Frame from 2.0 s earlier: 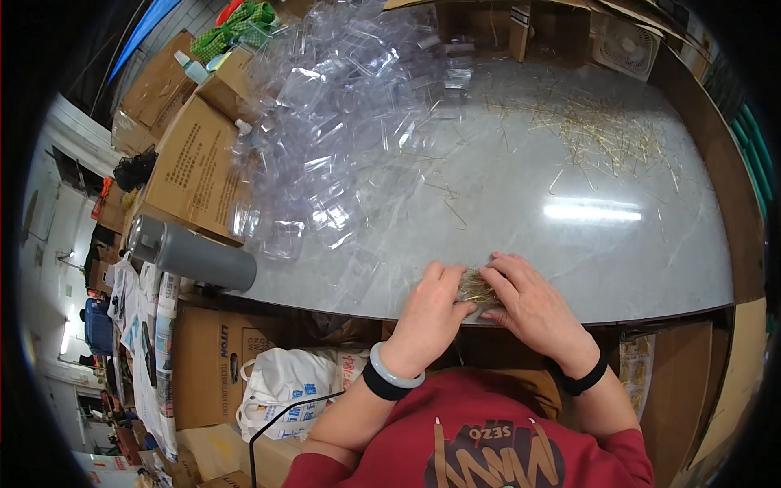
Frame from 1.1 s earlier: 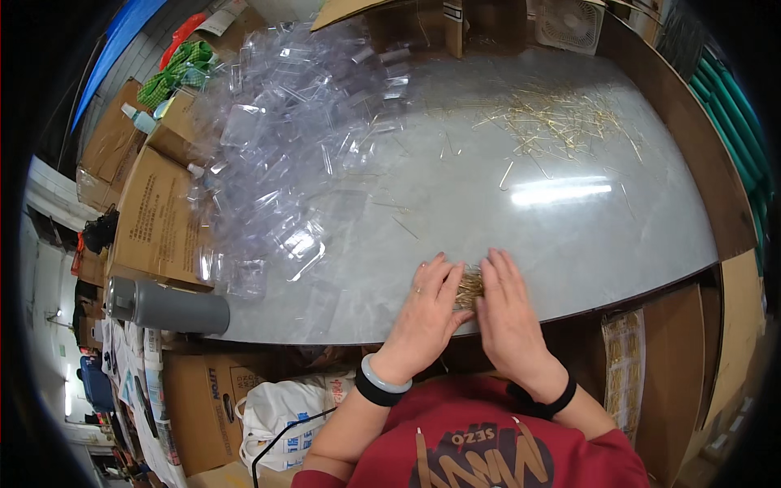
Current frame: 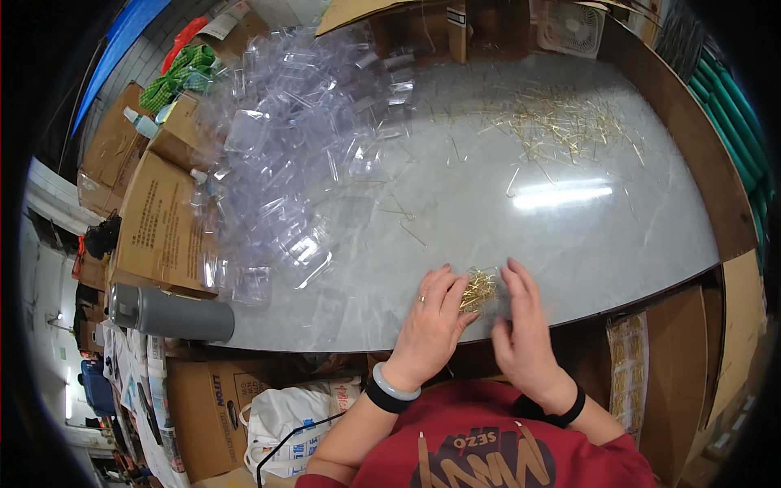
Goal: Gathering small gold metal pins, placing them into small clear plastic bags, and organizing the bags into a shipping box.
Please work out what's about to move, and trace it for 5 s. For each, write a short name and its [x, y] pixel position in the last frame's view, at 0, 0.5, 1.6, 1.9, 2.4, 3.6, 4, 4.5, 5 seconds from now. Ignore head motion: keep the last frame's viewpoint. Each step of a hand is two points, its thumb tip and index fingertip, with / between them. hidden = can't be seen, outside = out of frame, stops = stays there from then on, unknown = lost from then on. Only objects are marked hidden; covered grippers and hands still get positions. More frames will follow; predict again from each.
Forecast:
bunch of gold pins: [477, 289] [471, 291] [459, 301] [458, 304] [488, 304] hidden [457, 298] [457, 295] [462, 286]
small clear plastic tray: [325, 317] [325, 317] [325, 317] [325, 317] [325, 317] [325, 317] [325, 317] [363, 310] [436, 386]
left hand: [467, 315]/[464, 275] [466, 315]/[460, 275] [436, 316]/[433, 277] [453, 321]/[447, 271] [474, 323]/[481, 275] [470, 313]/[472, 270] [388, 322]/[374, 291] [331, 308]/[336, 325] [413, 364]/[409, 377]
right hand: [504, 315]/[503, 267] [487, 302]/[480, 256] [474, 320]/[467, 285] [479, 324]/[463, 292] [496, 326]/[489, 275] [488, 317]/[479, 287] [487, 310]/[472, 275] [484, 299]/[471, 276] [487, 291]/[475, 271]

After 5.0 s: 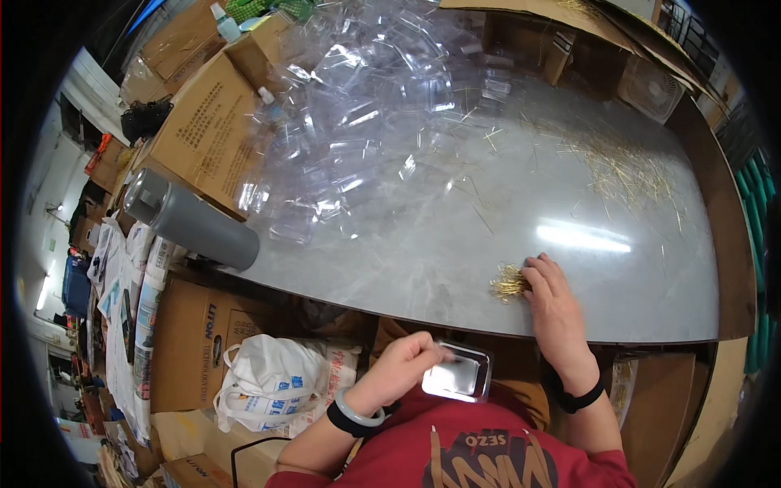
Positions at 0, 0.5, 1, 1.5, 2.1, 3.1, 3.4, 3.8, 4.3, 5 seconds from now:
bunch of gold pins: [509, 283] [455, 362] [508, 299] [532, 284] [535, 289] [528, 283] [527, 284] [523, 279] [523, 276] [534, 281]
small clear plastic tray: [456, 372] [456, 359] [496, 299] [514, 295] [516, 297] [514, 295] [513, 293] [510, 291] [512, 286] [526, 285]
left hand: [440, 345]/[432, 357] [436, 343]/[448, 350] [476, 276]/[470, 267] [498, 315]/[497, 270] [500, 317]/[501, 278] [502, 314]/[496, 275] [501, 311]/[495, 278] [500, 311]/[494, 276] [492, 303]/[495, 275] [501, 314]/[489, 273]
right hand: [529, 294]/[526, 272] [487, 365]/[473, 342] [513, 298]/[508, 283] [534, 309]/[544, 265] [530, 302]/[531, 288] [523, 298]/[527, 289] [518, 291]/[523, 281] [527, 303]/[534, 304] [514, 304]/[519, 294] [526, 318]/[534, 313]

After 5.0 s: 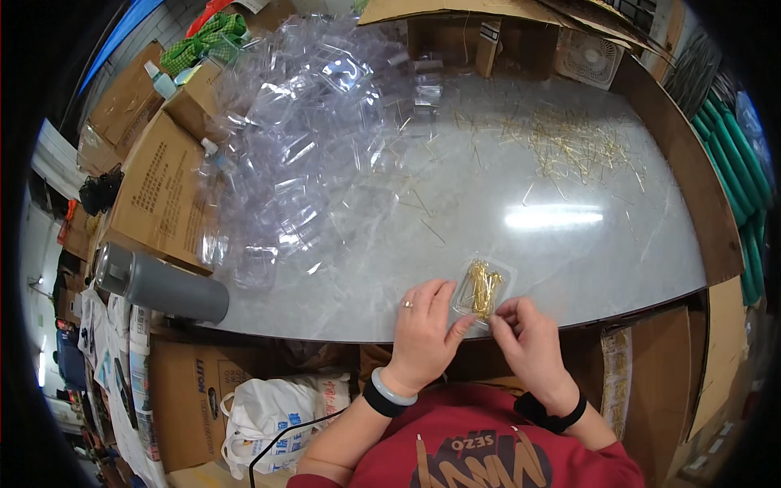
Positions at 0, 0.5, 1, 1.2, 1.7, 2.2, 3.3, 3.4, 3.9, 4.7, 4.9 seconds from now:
bunch of gold pins: [482, 288] [485, 288] [478, 296] [480, 294] [488, 286] [469, 287] [427, 280] [426, 257] stops
small clear plastic tray: [481, 290] [485, 292] [479, 298] [478, 295] [489, 289] [472, 290] [420, 283] [423, 260] stops
smaller bunch of gold pins: hidden hidden hidden hidden [478, 125] [454, 194] [495, 264] [489, 267] [484, 266] [488, 276] [499, 284]
left hand: [470, 319]/[448, 282] [489, 313]/[464, 270] [483, 315]/[469, 279] [477, 312]/[467, 280] [492, 326]/[485, 287] [482, 331]/[478, 290] [425, 320]/[412, 282] [449, 333]/[445, 308] [482, 320]/[451, 271] [487, 320]/[468, 264] [493, 322]/[490, 272]
right hand: [495, 318]/[503, 311] [485, 245]/[488, 243] [493, 294]/[480, 267] [491, 292]/[485, 263] [471, 136]/[465, 122] [467, 239]/[455, 203] [497, 303]/[493, 258] [491, 294]/[491, 253] [495, 301]/[486, 277] [525, 285]/[523, 266] [517, 295]/[517, 274]

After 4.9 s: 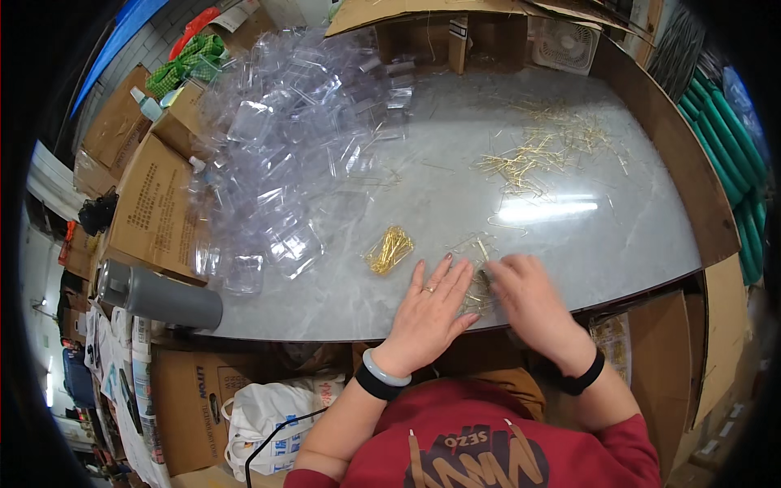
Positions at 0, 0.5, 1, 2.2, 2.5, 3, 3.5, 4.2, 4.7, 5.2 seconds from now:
smaller bunch of gold pins: [477, 278] [473, 287] [482, 284] [441, 295] [466, 295] [468, 293] [467, 296] [449, 301] [455, 298] [461, 294]
left hand: [473, 317]/[467, 266] [464, 308]/[454, 259] [467, 305]/[468, 263] [439, 320]/[425, 278] [459, 322]/[451, 270] [455, 312]/[458, 278] [448, 311]/[452, 279] [445, 318]/[450, 264] [443, 313]/[448, 272] [438, 311]/[450, 270]
right hand: [496, 288]/[494, 267] [488, 314]/[482, 256] [519, 303]/[493, 259] [468, 314]/[455, 288] [488, 305]/[480, 276] [479, 309]/[474, 266] [473, 313]/[472, 251] [460, 317]/[451, 289] [456, 319]/[451, 267] [469, 312]/[470, 296]

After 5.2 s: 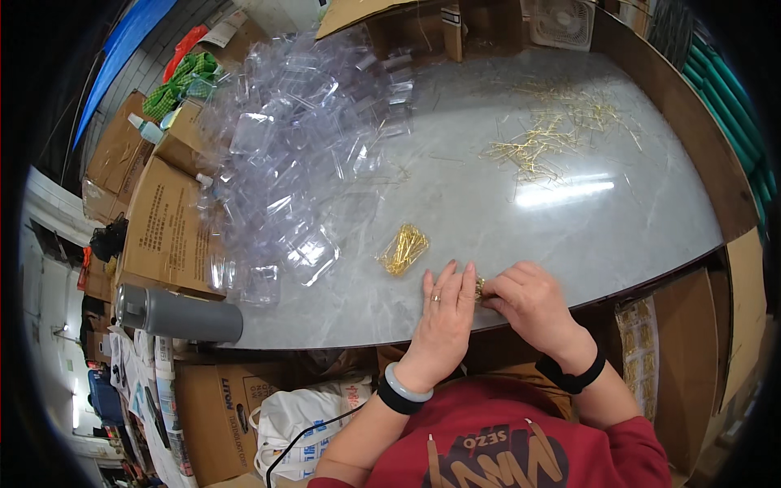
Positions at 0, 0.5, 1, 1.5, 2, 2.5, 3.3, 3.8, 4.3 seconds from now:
bunch of gold pins: [404, 249] [404, 249] [404, 249] [408, 248] [433, 375] [450, 370] [461, 295] [476, 286] [471, 285]
small clear plastic tray: [404, 250] [404, 250] [404, 250] [408, 250] [432, 373] [449, 365] [463, 297] [477, 290] [472, 288]
smaller bunch of gold pins: [481, 289] [453, 297] [455, 299] [459, 298] [458, 299] [441, 356] hidden hidden hidden
left hand: [458, 309]/[467, 265] [452, 309]/[441, 258] [449, 318]/[439, 300] [384, 257]/[393, 270] [405, 377]/[414, 381] [429, 360]/[438, 365] [457, 307]/[435, 268] [471, 308]/[457, 264] [469, 307]/[460, 272]
right hand: [491, 307]/[490, 291] [480, 311]/[466, 288] [483, 303]/[472, 286] [484, 299]/[476, 286] [484, 300]/[473, 286] [477, 356]/[456, 342] [478, 279]/[468, 271] [499, 285]/[489, 258] [484, 289]/[484, 254]

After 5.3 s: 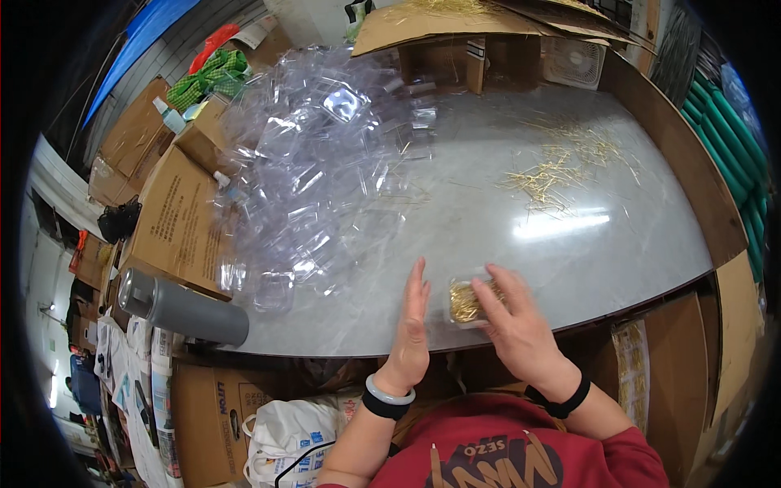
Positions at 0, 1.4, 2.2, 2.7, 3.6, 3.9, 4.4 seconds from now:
bunch of gold pins: [470, 301] [488, 296] [657, 422] [617, 481] [599, 487] outside hidden
small clear plastic tray: [472, 303] [490, 299] [656, 423] [617, 481] [599, 487] outside hidden
left hand: [410, 321]/[417, 261] [482, 323]/[466, 276] [416, 301]/[398, 257] [387, 282]/[372, 247] [379, 275]/[369, 244] [389, 281]/[380, 251] [412, 305]/[401, 275]
right hand: [479, 324]/[474, 282] [508, 268]/[511, 270] [673, 415]/[669, 418] [629, 470]/[628, 469] [612, 479]/[611, 476] [608, 486]/[607, 483] [640, 436]/[642, 436]

